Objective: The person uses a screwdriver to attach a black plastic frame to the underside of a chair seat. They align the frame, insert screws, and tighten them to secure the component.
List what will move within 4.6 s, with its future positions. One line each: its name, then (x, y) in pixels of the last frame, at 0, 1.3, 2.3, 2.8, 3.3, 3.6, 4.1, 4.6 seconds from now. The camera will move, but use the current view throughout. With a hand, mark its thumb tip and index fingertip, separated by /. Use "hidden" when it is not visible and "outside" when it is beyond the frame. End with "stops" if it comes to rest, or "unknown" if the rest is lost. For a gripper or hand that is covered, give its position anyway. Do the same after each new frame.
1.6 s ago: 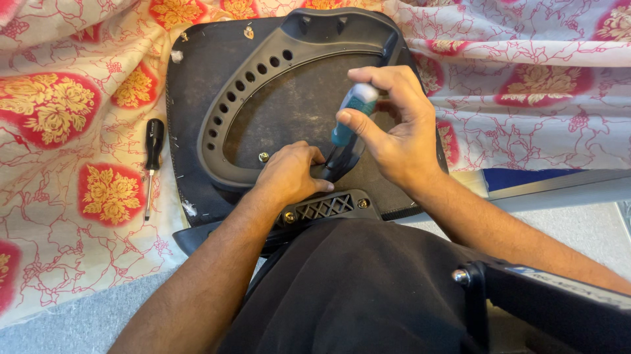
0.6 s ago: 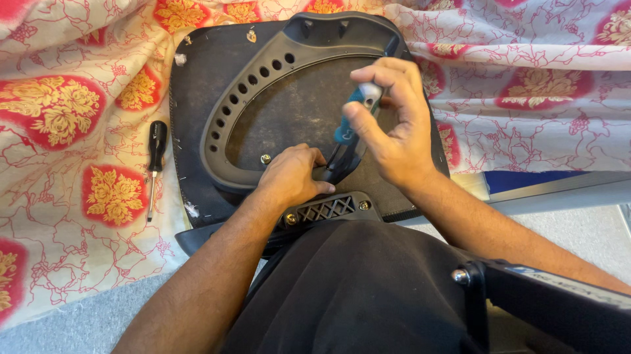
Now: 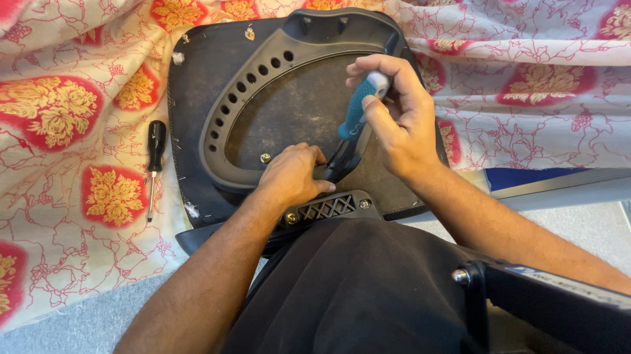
teal and white screwdriver: (353, 122) (355, 121) (357, 120) (361, 113) (386, 99) (377, 105) (375, 110) (366, 106)
left hand: (332, 191)/(322, 162) (331, 191)/(320, 163) (334, 190)/(322, 161) (325, 165)/(324, 156) (209, 122)/(217, 121) (126, 175)/(122, 174) (118, 165)/(115, 169) (223, 152)/(222, 157)
right hand: (360, 100)/(364, 61) (365, 101)/(375, 60) (374, 105)/(384, 62) (383, 92)/(400, 51) (420, 72)/(453, 35) (406, 85)/(433, 49) (401, 90)/(427, 52) (388, 86)/(418, 53)

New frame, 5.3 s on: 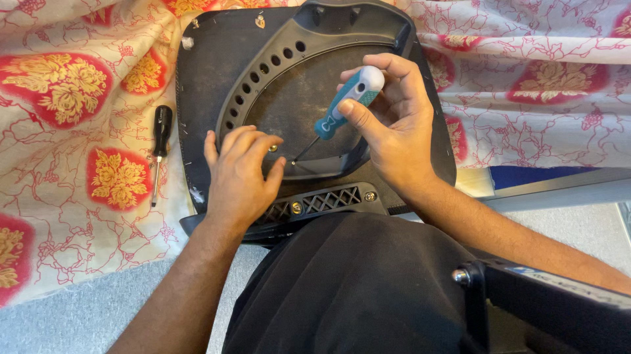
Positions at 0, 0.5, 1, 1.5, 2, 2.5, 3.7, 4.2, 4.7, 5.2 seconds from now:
left hand: (282, 163)/(278, 143) (299, 183)/(287, 154) (302, 186)/(289, 161) (303, 187)/(291, 160) (304, 189)/(291, 161) (302, 189)/(289, 163) (305, 192)/(291, 167) stops
right hand: (342, 108)/(368, 69) (342, 109)/(369, 64) (339, 104)/(368, 62) (337, 109)/(351, 64) (337, 101)/(344, 58) (344, 100)/(339, 71) (335, 106)/(342, 66) (339, 106)/(354, 58) (337, 103)/(348, 62) (342, 104)/(353, 57)

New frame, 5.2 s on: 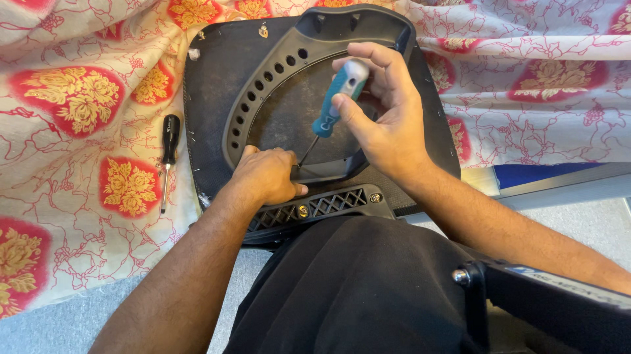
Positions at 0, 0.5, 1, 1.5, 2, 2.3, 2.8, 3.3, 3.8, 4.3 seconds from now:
teal and white screwdriver: (327, 119) (327, 119) (329, 118) (336, 110) (370, 81) (441, 72) (427, 94) (440, 128) (402, 170) (401, 170)
small screw: (299, 167) (299, 166) (299, 166) (296, 160) (269, 143) hidden hidden hidden hidden hidden
left hand: (307, 194)/(293, 167) (306, 194)/(292, 167) (307, 193)/(292, 166) (309, 176)/(295, 153) (267, 147)/(260, 143) (150, 155)/(147, 154) (139, 169)/(136, 168) (227, 135)/(203, 126) (247, 146)/(247, 151) (255, 151)/(253, 154)
right hand: (339, 106)/(348, 60) (335, 105)/(341, 56) (335, 106)/(350, 52) (350, 94)/(372, 45) (395, 61)/(434, 13) (468, 35)/outside (448, 62)/(489, 23) (450, 85)/(453, 52) (378, 117)/(374, 135) (375, 121)/(375, 129)

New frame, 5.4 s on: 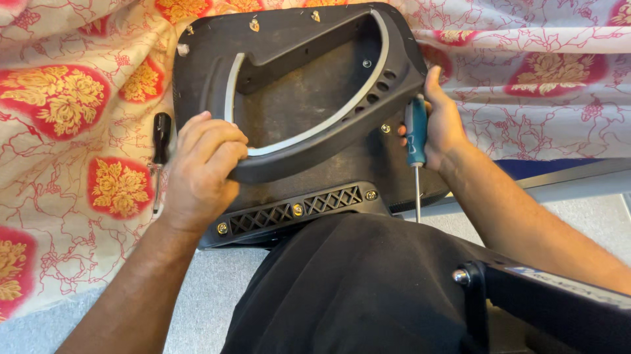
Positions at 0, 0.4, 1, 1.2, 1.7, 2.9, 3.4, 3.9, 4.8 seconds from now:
teal and white screwdriver: (416, 155) (422, 165) (426, 171) (428, 171) (428, 170) (423, 170) stops
black plastic armrest frame with holes: (381, 88) (377, 117) (382, 124) (383, 125) (382, 124) stops
left hand: (232, 164)/(243, 149) (267, 209)/(270, 156) (376, 126)/(370, 135) (378, 125)/(373, 134) (387, 111)/(380, 127) (373, 129)/(367, 143) (249, 79)/(236, 54) (257, 102)/(236, 64) (358, 137)/(355, 146)
right hand: (440, 65)/(407, 102) (403, 110)/(409, 119) (405, 118)/(411, 130) (406, 119)/(412, 130) (405, 118)/(412, 129) stops

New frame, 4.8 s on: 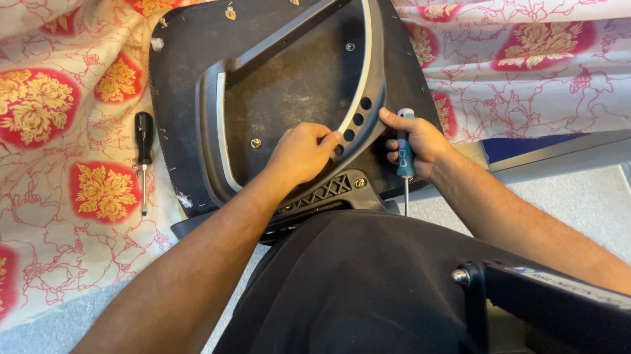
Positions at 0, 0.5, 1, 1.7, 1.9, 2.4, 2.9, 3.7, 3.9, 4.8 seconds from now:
teal and white screwdriver: (405, 165) (407, 165) (410, 166) (410, 168) (409, 168) (410, 167) (423, 167) (406, 141) (407, 154) (455, 108)
black plastic armrest frame with holes: (358, 119) (360, 119) (365, 120) (369, 119) (368, 120) (367, 122) (359, 126) (360, 158) (355, 169) (360, 164)
left hand: (337, 137)/(335, 146) (347, 125)/(344, 138) (364, 103)/(362, 117) (370, 90)/(359, 91) (370, 97)/(359, 95) (370, 86)/(358, 86) (370, 64)/(365, 81) (386, 113)/(369, 124) (381, 129)/(364, 139) (397, 116)/(382, 127)
right hand: (382, 111)/(388, 124) (384, 110)/(391, 124) (386, 112)/(391, 125) (386, 115)/(389, 128) (385, 115)/(389, 128) (385, 115)/(391, 128) (376, 127)/(386, 138) (382, 158)/(396, 146) (385, 173)/(394, 165) (424, 60)/(421, 58)

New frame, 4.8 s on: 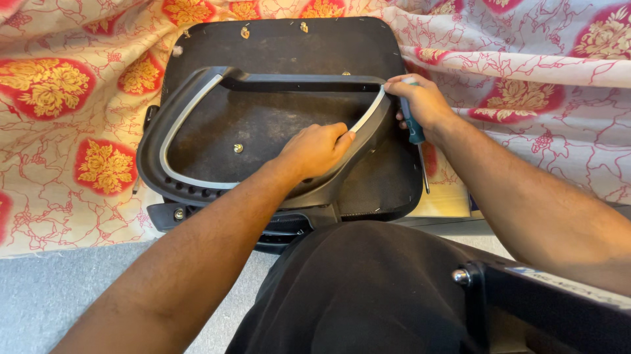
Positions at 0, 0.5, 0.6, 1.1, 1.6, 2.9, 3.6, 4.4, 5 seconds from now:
black plastic armrest frame with holes: (320, 176) (326, 177) (325, 179) (329, 178) (329, 178) (296, 185) (293, 183) stops
left hand: (352, 134)/(343, 144) (372, 119)/(366, 126) (374, 117)/(368, 125) (379, 114)/(368, 130) (378, 114)/(365, 131) (315, 163)/(308, 174) (285, 178)/(274, 186) (276, 177)/(271, 182) (280, 179)/(275, 173)
right hand: (388, 87)/(388, 85) (388, 94)/(388, 95) (387, 94)/(388, 95) (380, 100)/(388, 97) (376, 103)/(388, 97) stops

